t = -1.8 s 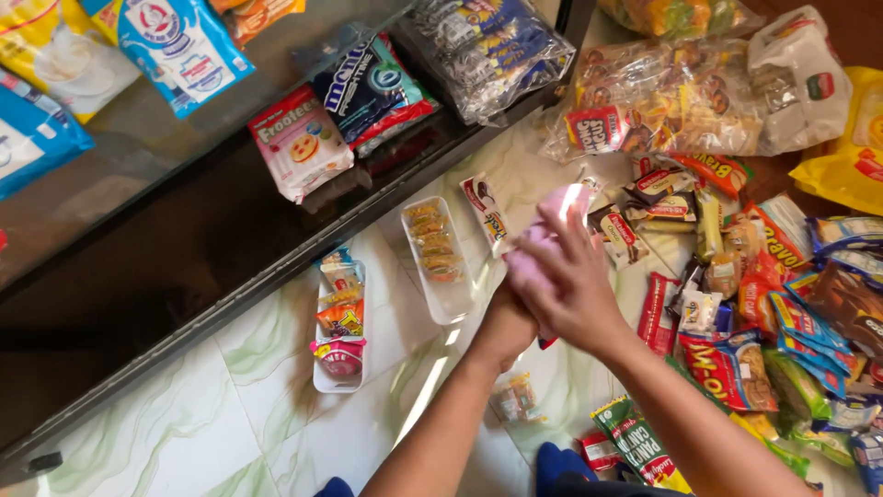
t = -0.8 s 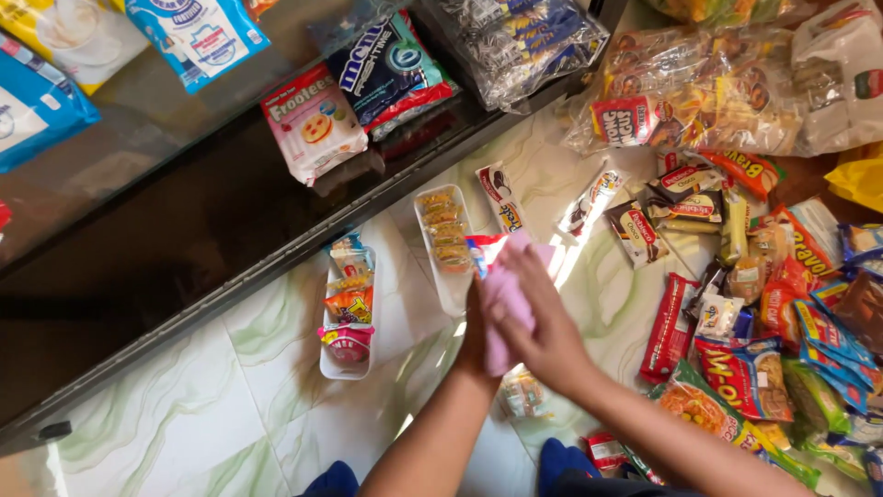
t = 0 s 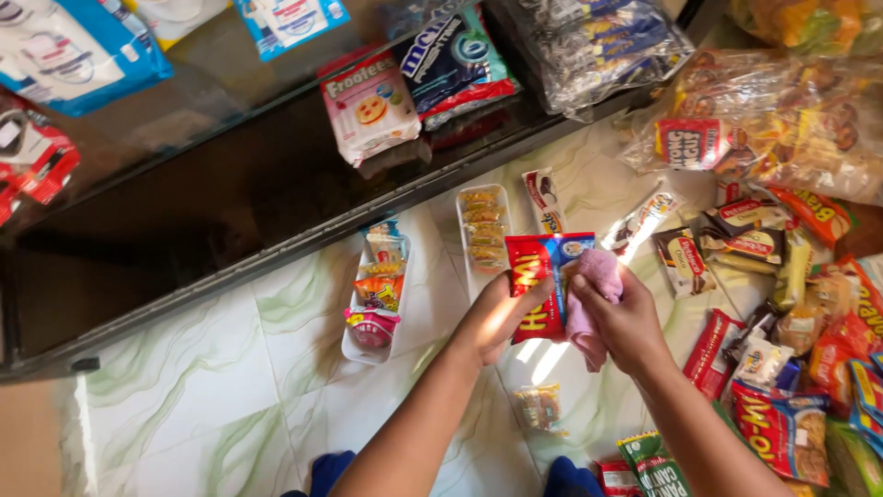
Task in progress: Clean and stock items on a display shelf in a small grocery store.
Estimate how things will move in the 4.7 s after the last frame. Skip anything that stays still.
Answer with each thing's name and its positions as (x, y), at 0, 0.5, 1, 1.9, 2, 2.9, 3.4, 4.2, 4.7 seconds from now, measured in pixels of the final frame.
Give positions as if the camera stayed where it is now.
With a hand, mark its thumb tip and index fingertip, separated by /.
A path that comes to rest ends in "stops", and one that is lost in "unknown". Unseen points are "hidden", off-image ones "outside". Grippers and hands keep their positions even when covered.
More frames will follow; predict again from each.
pink cleaning cloth: (593, 297) (592, 355) (592, 355) (592, 355) (592, 355) (592, 355) (592, 355) (592, 355) (598, 335)
red and blue Ho-Mi noodle packet: (549, 286) (450, 260) (74, 328) outside outside outside stops
red coffee sachet strip: (28, 155) (28, 155) (28, 155) (28, 155) (28, 155) (58, 189) (60, 162) (60, 127) (65, 119)
left hand: (549, 278)/(554, 272) (447, 264)/(438, 243) (22, 409)/(10, 298) outside outside outside outside (18, 182)/outside (176, 216)/(145, 183)
right hand: (580, 280)/(581, 270) (496, 298)/(491, 251) (172, 353)/(168, 288) outside outside (77, 193)/(64, 154) (93, 190)/(82, 175) (91, 171)/(96, 169) (205, 206)/(187, 189)

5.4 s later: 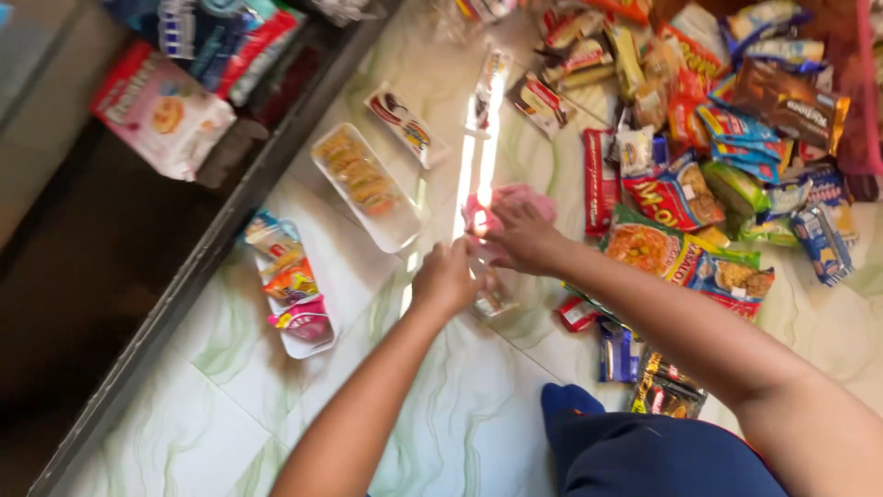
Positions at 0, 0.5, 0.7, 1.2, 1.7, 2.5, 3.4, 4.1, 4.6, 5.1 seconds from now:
pink cleaning cloth: (513, 207) (534, 234) (501, 238) (539, 225) stops
small clear-wrapped burger candy: (490, 293) (487, 281) (475, 269) (507, 263) (502, 248) (418, 233) (397, 233) (381, 231) stops
small clear-wrapped burger candy: hidden hidden hidden hidden hidden (308, 277) (308, 277) (293, 267) (286, 275) (411, 242)
left hand: (494, 282)/(474, 252) (500, 264)/(493, 255) (473, 254)/(484, 249) (501, 254)/(500, 246) (481, 251)/(474, 250) (421, 255)/(404, 250) (407, 251)/(378, 231) (327, 265)/(314, 254) (279, 279)/(272, 274) (403, 245)/(397, 240)
right hand: (494, 264)/(479, 231) (532, 225)/(520, 207) (495, 251)/(489, 229) (524, 258)/(513, 241) (529, 222)/(527, 220) (433, 216)/(426, 213) (407, 225)/(390, 223) (363, 239)/(357, 230) (301, 262)/(295, 260) (423, 227)/(421, 224)

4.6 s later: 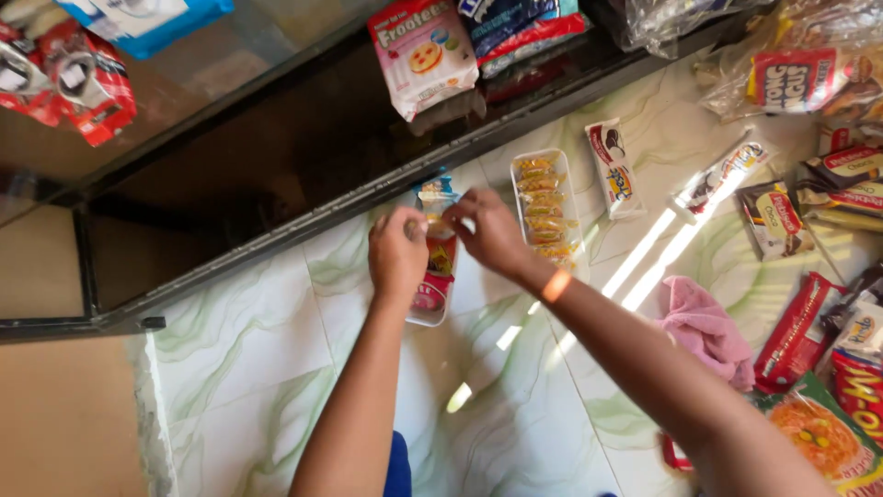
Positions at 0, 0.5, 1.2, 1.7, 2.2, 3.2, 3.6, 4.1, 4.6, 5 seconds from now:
small clear-wrapped burger candy: (552, 251) (552, 251) (552, 251) hidden hidden (563, 307) (554, 302) (558, 358) hidden hidden
small clear-wrapped burger candy: (436, 229) (571, 268) (558, 276) (561, 278) (561, 278) (572, 324) (564, 314) (577, 364) hidden hidden
white tray of yellow wrapped candies: (546, 214) (546, 214) (546, 214) (546, 214) (547, 222) (554, 271) (547, 257) (555, 258) hidden hidden
left hand: (422, 226)/(419, 218) (555, 264)/(551, 255) (541, 276)/(542, 267) (539, 288)/(531, 232) (557, 280)/(518, 231) (544, 278)/(544, 263) (540, 290)/(525, 257) (512, 307)/(506, 245) unknown
right hand: (453, 224)/(450, 219) (589, 260)/(587, 255) (574, 275)/(568, 273) (563, 275)/(545, 234) (559, 275)/(545, 237) (595, 292)/(588, 268) (593, 273)/(577, 248) (573, 389)/(602, 242) unknown

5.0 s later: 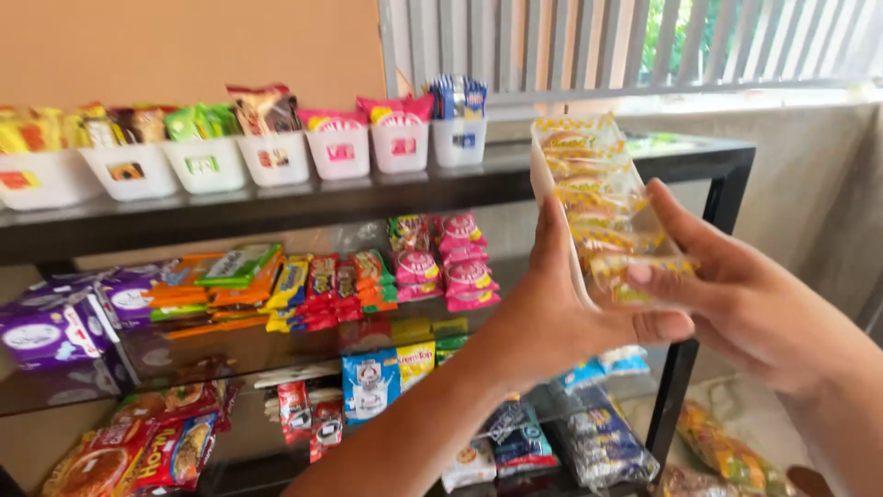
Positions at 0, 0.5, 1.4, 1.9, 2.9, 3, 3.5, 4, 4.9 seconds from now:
white tray of yellow wrapped candies: (603, 214) (546, 151) (534, 150) (531, 149) (516, 121) (516, 121) hidden hidden hidden
left hand: (693, 310)/(570, 174) (577, 154)/(544, 135) (507, 157)/(503, 130) (501, 164)/(504, 129) (531, 151)/(517, 127) (537, 179)/(524, 156) (581, 309)/(577, 290) outside outside
right hand: (645, 267)/(642, 198) (562, 119)/(553, 116) (549, 156)/(559, 133) (551, 150)/(560, 130) (561, 156)/(572, 129) (567, 177)/(572, 151) (640, 296)/(637, 274) outside outside

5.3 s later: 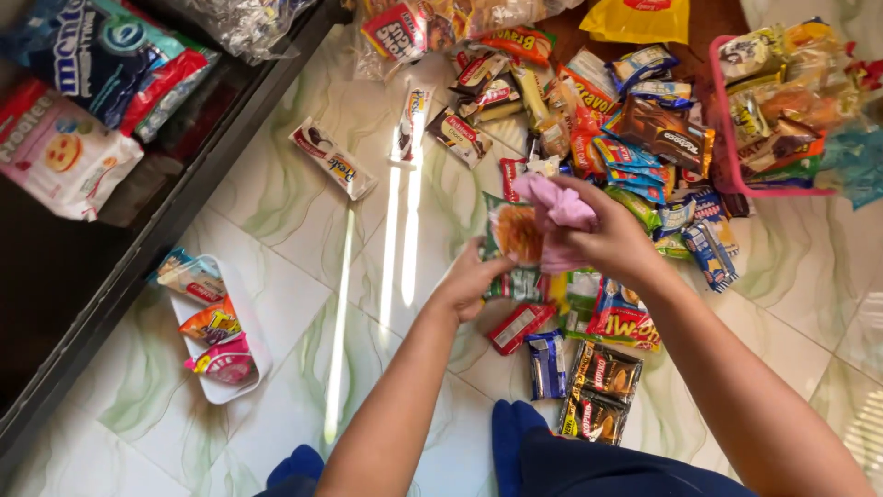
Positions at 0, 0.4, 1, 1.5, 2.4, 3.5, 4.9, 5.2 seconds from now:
pink cleaning cloth: (559, 217) (493, 200) (494, 237) (478, 253) (456, 208) (478, 210) (417, 256) (448, 225)
green and yellow Pancit Canton noodle packet: (531, 255) (482, 276) (400, 276) (311, 255) (344, 217) (360, 255) (334, 253) (335, 277)
left hand: (515, 253)/(495, 236) (492, 283)/(471, 227) (385, 279)/(380, 232) (347, 239)/(354, 218) (362, 237)/(371, 220) (379, 248)/(396, 229) (366, 238)/(389, 224) (352, 249)/(368, 233)
right hand: (551, 242)/(549, 186) (477, 214)/(479, 191) (464, 276)/(452, 244) (471, 225)/(469, 240) (420, 230)/(434, 202) (404, 252)/(403, 190) (404, 322)/(378, 275) (437, 260)/(424, 233)

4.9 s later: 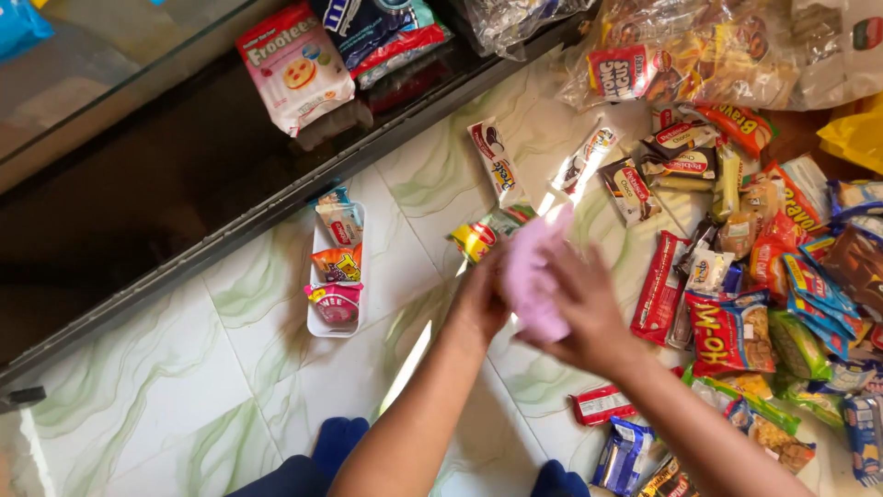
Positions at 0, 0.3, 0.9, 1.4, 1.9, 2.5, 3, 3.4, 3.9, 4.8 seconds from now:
pink cleaning cloth: (534, 276) (570, 261) (578, 288) stops
green and yellow Pancit Canton noodle packet: (497, 242) (493, 262) (483, 223) (274, 270) outside outside outside outside outside hidden
left hand: (504, 239)/(527, 236) (490, 244)/(505, 236) (470, 215)/(484, 199) (297, 324)/(315, 243) outside outside outside outside outside (431, 247)/(438, 241)
right hand: (522, 331)/(530, 279) (567, 289)/(574, 261) (529, 225)/(530, 182) (368, 269)/(356, 205) outside outside outside outside outside (504, 240)/(505, 218)

